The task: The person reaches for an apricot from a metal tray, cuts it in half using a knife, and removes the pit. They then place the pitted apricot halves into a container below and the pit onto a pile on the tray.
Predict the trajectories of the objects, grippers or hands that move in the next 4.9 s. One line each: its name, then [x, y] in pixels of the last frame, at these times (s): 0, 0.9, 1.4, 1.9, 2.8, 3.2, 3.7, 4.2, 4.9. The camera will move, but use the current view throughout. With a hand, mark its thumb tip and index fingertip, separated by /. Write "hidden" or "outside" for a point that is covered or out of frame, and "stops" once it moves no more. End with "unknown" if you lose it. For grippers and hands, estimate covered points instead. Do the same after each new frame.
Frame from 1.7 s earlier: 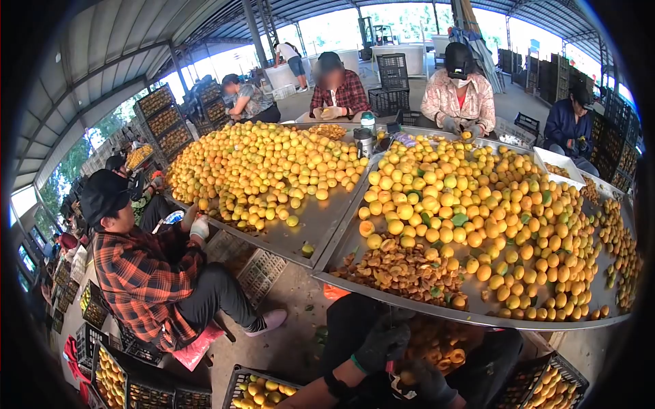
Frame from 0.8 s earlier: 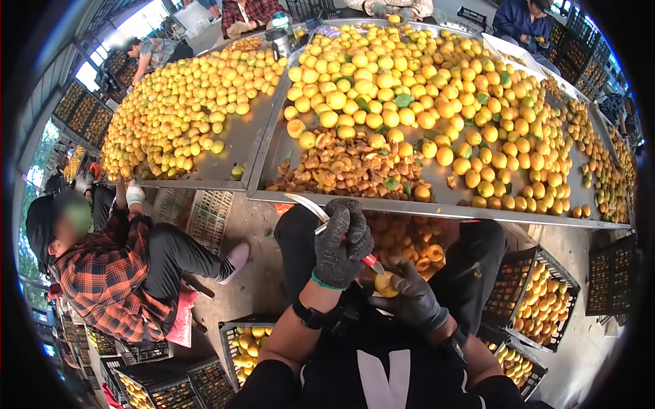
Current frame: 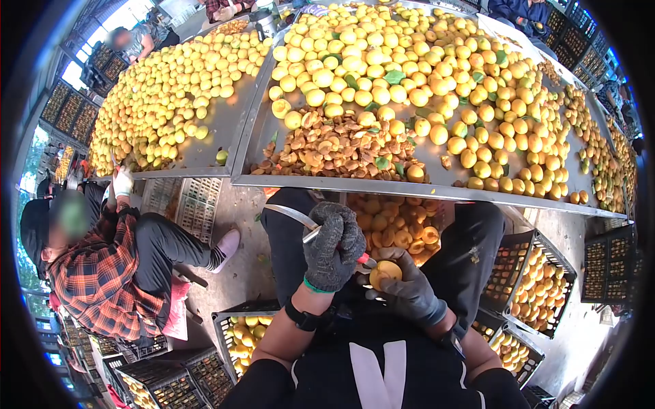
curved knife with red handle: [325, 233] [334, 232] [343, 227] [353, 218] [334, 219] [341, 221] [349, 218] [351, 213] [384, 266]
apricot: [386, 275] [385, 280] [384, 287] [386, 280] [388, 204] hidden hidden hidden hidden
apricot: hidden hidden hidden hidden hidden hidden [443, 90] [424, 133] [411, 262]
left hand: [334, 218]/[342, 214] [354, 215]/[357, 214] [365, 214]/[369, 215] [365, 201]/[369, 206] [336, 198]/[338, 207] [350, 209]/[351, 213] [367, 214]/[368, 216] [369, 211]/[368, 215] [383, 266]/[390, 256]
right hand: [383, 281]/[380, 257] [381, 285]/[378, 263] [372, 294]/[377, 278] [373, 290]/[374, 270] [388, 182]/[378, 177] [422, 154]/[416, 144] [425, 111]/[424, 92] [429, 134]/[417, 116] [413, 248]/[400, 248]

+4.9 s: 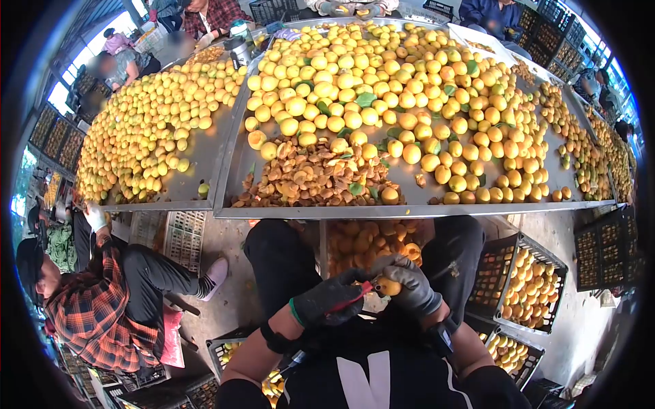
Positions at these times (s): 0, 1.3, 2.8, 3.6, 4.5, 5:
curved knife with red handle: [362, 289] [379, 278] [352, 245] [363, 299] [366, 306] [368, 289]
apricot: [388, 284] [395, 284] [416, 263] [399, 286] [396, 288] [392, 280]
left hand: [361, 290]/[368, 279] [376, 292]/[370, 278] [370, 273]/[355, 249] [371, 312]/[363, 294] [360, 312]/[361, 296] [366, 298]/[363, 281]
right hand: [389, 271]/[376, 272] [400, 274]/[389, 264] [413, 277]/[412, 246] [399, 306]/[399, 266] [384, 316]/[391, 279] [373, 298]/[383, 262]

